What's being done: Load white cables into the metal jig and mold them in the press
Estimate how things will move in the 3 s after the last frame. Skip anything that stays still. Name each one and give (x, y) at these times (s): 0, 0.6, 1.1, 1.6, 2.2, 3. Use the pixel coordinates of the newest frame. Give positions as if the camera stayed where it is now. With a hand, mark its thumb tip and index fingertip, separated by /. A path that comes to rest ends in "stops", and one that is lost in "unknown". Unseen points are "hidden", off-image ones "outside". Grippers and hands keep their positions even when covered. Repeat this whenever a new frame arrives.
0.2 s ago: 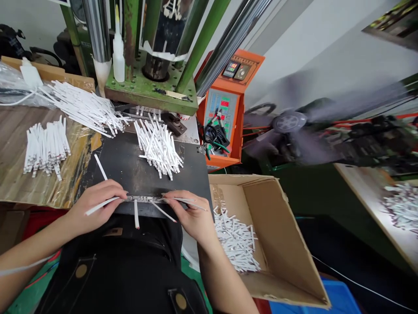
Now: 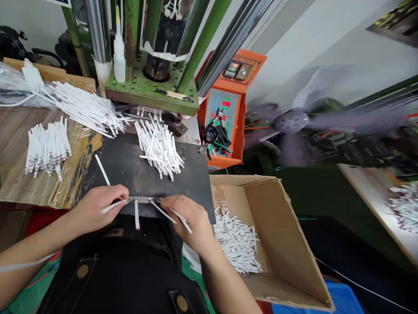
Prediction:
slotted metal jig bar: (148, 113) (148, 113) (148, 113) (148, 113) (148, 113) (150, 104)
handful of white cables: hidden hidden hidden (88, 168) (118, 169) (119, 169)
left hand: (125, 199)/(125, 202) (94, 182)/(108, 179) (48, 154)/(73, 152) (85, 165)/(96, 171) (115, 173)/(114, 174) (131, 104)/(135, 106)
right hand: (170, 207)/(157, 207) (165, 188)/(158, 184) (115, 178)/(108, 166) (129, 173)/(123, 163) (136, 174)/(124, 165) (170, 110)/(167, 110)

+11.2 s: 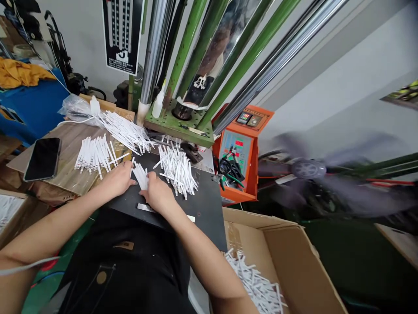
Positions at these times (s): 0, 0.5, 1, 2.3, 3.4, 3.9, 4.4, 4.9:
slotted metal jig bar: (170, 142) (170, 142) (170, 142) (170, 142) (170, 142) (181, 123) (182, 129) (194, 197)
small bunch of white cables: hidden hidden hidden (177, 133) (177, 133) (177, 130) (182, 129) (256, 176)
small bunch of white cables: hidden (158, 173) (196, 202) (177, 212) (177, 214) (173, 216) stops
left hand: (134, 180)/(132, 167) (125, 167)/(125, 161) (163, 207)/(167, 206) (151, 197)/(153, 199) (158, 202)/(160, 203) (159, 138)/(168, 131) unknown
right hand: (144, 191)/(149, 178) (167, 186)/(169, 190) (182, 208)/(181, 208) (192, 202)/(186, 200) (184, 212)/(179, 208) (194, 134)/(189, 131) (194, 136)/(192, 136) (243, 161)/(221, 165)

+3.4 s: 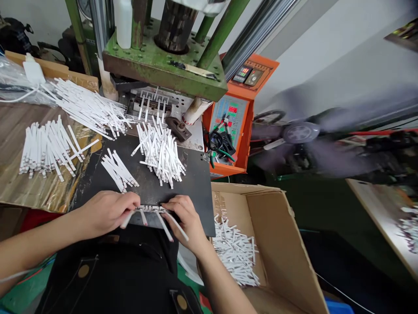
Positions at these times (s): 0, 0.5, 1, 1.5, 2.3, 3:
slotted metal jig bar: (154, 98) (154, 95) (157, 106) (175, 194) (167, 194) (167, 194)
small bunch of white cables: (152, 109) (152, 106) (157, 105) (253, 171) hidden hidden
left hand: (133, 209)/(135, 210) (130, 120)/(141, 109) unknown
right hand: (166, 211)/(160, 208) (173, 109)/(168, 105) (173, 113)/(172, 113) (236, 150)/(207, 152) (210, 190)/(211, 183) (149, 151)/(162, 136)

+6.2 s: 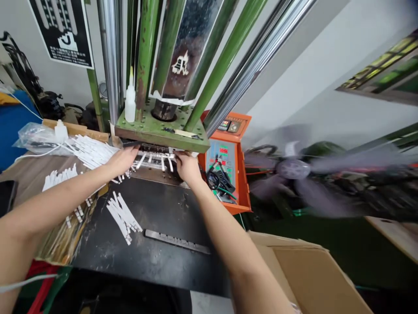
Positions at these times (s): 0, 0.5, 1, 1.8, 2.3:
small bunch of white cables: (155, 161) (153, 153) (152, 158) stops
left hand: (136, 162)/(141, 155) (136, 145)/(132, 137) unknown
right hand: (180, 164)/(172, 158) (168, 144)/(170, 139) (171, 153)/(166, 147) (167, 156)/(163, 152) (167, 154)/(162, 153)

